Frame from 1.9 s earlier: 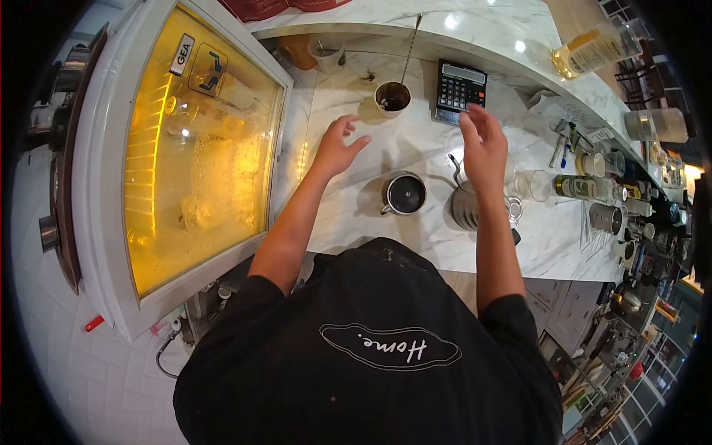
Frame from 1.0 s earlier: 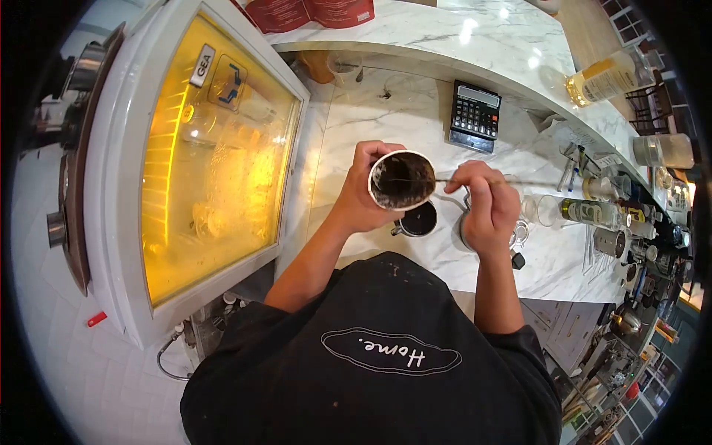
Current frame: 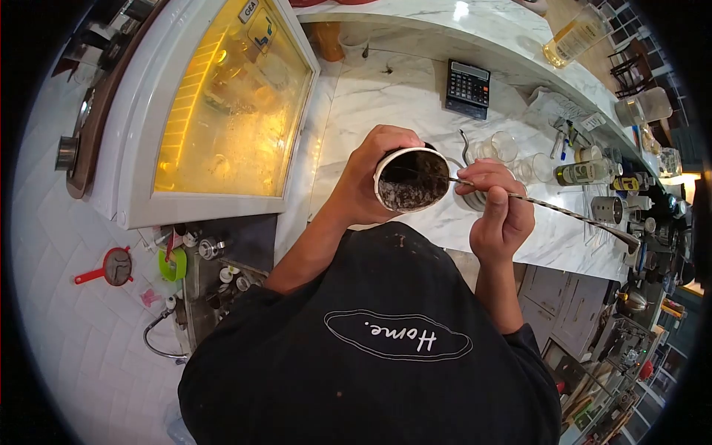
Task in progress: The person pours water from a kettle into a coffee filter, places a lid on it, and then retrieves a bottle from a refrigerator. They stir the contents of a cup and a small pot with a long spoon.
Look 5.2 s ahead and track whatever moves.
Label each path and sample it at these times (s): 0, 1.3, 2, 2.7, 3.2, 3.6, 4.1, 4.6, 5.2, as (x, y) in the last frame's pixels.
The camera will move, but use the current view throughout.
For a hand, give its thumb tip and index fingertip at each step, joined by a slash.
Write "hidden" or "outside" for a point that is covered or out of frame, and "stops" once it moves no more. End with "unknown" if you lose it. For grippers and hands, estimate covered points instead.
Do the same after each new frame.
white paper cup with dark contents: (412, 180) (404, 171) (406, 168) (396, 164) (392, 159) (391, 156) (380, 155) (379, 154) (383, 149)
long twisted metal bar spoon: (518, 197) (509, 201) (497, 202) (496, 188) (494, 172) (492, 182) (488, 177) (488, 176) (491, 164)
left hand: (423, 201)/(416, 144) (426, 189)/(394, 132) (422, 190)/(406, 133) (417, 181)/(389, 126) (410, 174)/(382, 123) (413, 175)/(377, 120) (406, 174)/(372, 122) (402, 174)/(370, 121) (406, 168)/(374, 120)
right hand: (497, 189)/(475, 180) (483, 179)/(464, 173) (473, 183)/(458, 178) (469, 173)/(450, 166) (471, 164)/(456, 159) (455, 165)/(443, 163) (464, 172)/(444, 167) (462, 169)/(442, 162) (493, 163)/(469, 159)

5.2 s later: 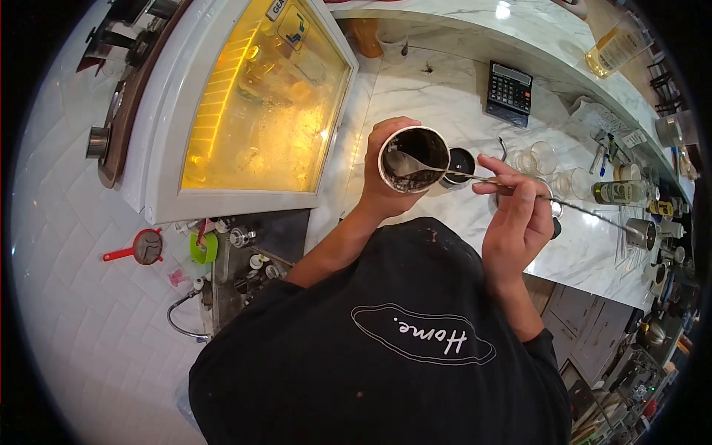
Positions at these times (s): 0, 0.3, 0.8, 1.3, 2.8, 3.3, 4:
white paper cup with dark contents: (414, 159) (398, 143) (408, 141) stops
long twisted metal bar spoon: (521, 191) (545, 183) (509, 200) (509, 207) (503, 209) (499, 208) (518, 198)
left hand: (438, 178)/(406, 126) (413, 159)/(387, 126) (421, 157)/(394, 128) (412, 169)/(379, 138) (434, 182)/(433, 179) (435, 183)/(435, 179) (421, 159)/(394, 125)
right hand: (526, 185)/(502, 178) (558, 184)/(537, 172) (501, 190)/(490, 183) (500, 198)/(493, 189) (492, 197)/(483, 191) (495, 199)/(484, 192) (514, 191)/(504, 181)

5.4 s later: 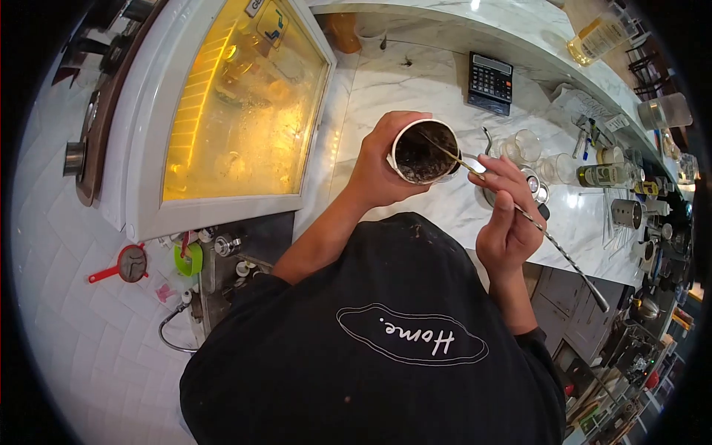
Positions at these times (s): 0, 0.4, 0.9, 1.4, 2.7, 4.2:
white paper cup with dark contents: (425, 151) (411, 162) (439, 187) (505, 236) (539, 198) (391, 147)
long twisted metal bar spoon: (513, 206) (484, 228) (519, 245) (564, 277) (607, 229) (500, 179)
left hand: (433, 183)/(426, 121) (415, 189)/(423, 127) (440, 211)/(448, 146) (494, 243)/(508, 187) (535, 199)/(521, 151) (406, 156)/(374, 137)
right hand: (499, 187)/(487, 176) (466, 210)/(458, 202) (502, 226)/(494, 217) (557, 265)/(545, 258) (601, 215)/(578, 201) (487, 171)/(481, 165)

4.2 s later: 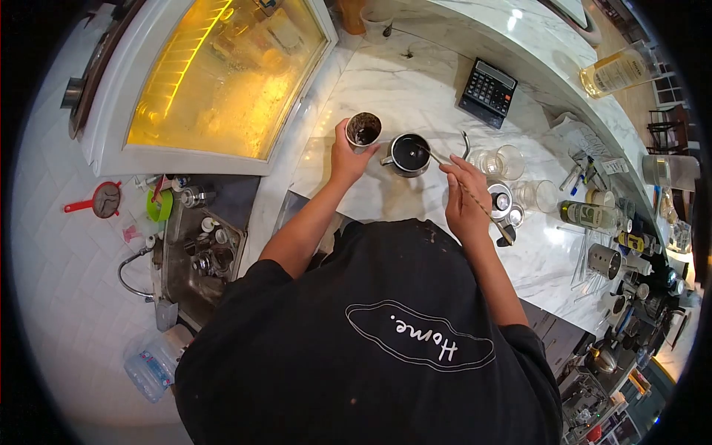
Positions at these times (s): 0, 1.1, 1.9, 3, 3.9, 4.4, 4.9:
white paper cup with dark contents: (363, 131) (368, 127) (370, 125) (420, 155) (408, 167) stops
long twisted metal bar spoon: (462, 186) (456, 190) (479, 191) (492, 211) (499, 223) stops
left hand: (378, 144)/(351, 120) (389, 161)/(388, 168) (378, 140)/(355, 109) (431, 184)/(412, 118) (422, 194)/(411, 124) (422, 194)/(407, 124) (428, 192)/(406, 126)
right hand: (450, 175)/(445, 167) (441, 174)/(435, 167) (470, 180)/(461, 171) (474, 190)/(466, 184) (473, 200)/(466, 195) (480, 193)/(463, 190) (487, 200)/(465, 192)

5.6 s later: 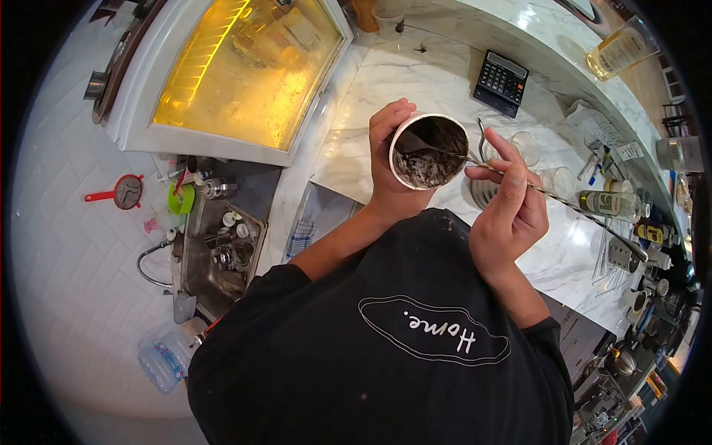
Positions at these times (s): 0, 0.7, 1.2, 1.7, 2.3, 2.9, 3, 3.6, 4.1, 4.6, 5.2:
white paper cup with dark contents: (428, 152) (363, 130) (381, 99) (398, 100) stops
long twisted metal bar spoon: (528, 186) (550, 172) (488, 157) (479, 160) (473, 164) (477, 162) (477, 164) (474, 170) (476, 159) (479, 158) (480, 167)
left hand: (450, 166)/(403, 109) (390, 147)/(350, 116) (396, 116)/(374, 96) (406, 122)/(383, 95) (407, 149)/(404, 149) (407, 147)/(406, 159) (407, 147)/(407, 158) (413, 151)/(412, 157) (413, 151)/(414, 156) (413, 150)/(413, 157) (413, 151)/(410, 162)
right hand: (513, 168)/(487, 161) (574, 176)/(549, 164) (475, 148)/(461, 148) (464, 150)/(459, 146) (461, 152)/(457, 149) (462, 151)/(460, 148) (462, 155)/(460, 151) (460, 157)/(457, 154) (464, 151)/(460, 149) (465, 153)/(465, 148) (463, 155)/(459, 151)

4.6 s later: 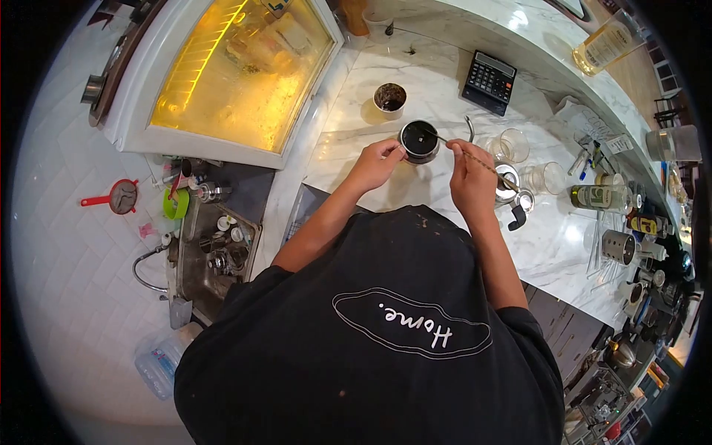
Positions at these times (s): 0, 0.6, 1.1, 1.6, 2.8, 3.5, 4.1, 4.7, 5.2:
long twisted metal bar spoon: (467, 155) (469, 163) (458, 161) (464, 171) (454, 170) (445, 170) (454, 171) (444, 177) (444, 178)
left hand: (403, 150)/(403, 156) (403, 150)/(401, 161) (404, 150)/(402, 162) (403, 151)/(401, 165) (404, 152)/(398, 169) (406, 152)/(398, 172) (403, 152)/(395, 172) (402, 152)/(396, 172) (403, 153)/(400, 171)
right hand: (454, 150)/(453, 145) (451, 152)/(447, 148) (446, 149)/(441, 146) (453, 159)/(449, 155) (445, 160)/(443, 154) (434, 157)/(433, 151) (441, 160)/(441, 154) (431, 162)/(431, 157) (432, 163)/(432, 158)

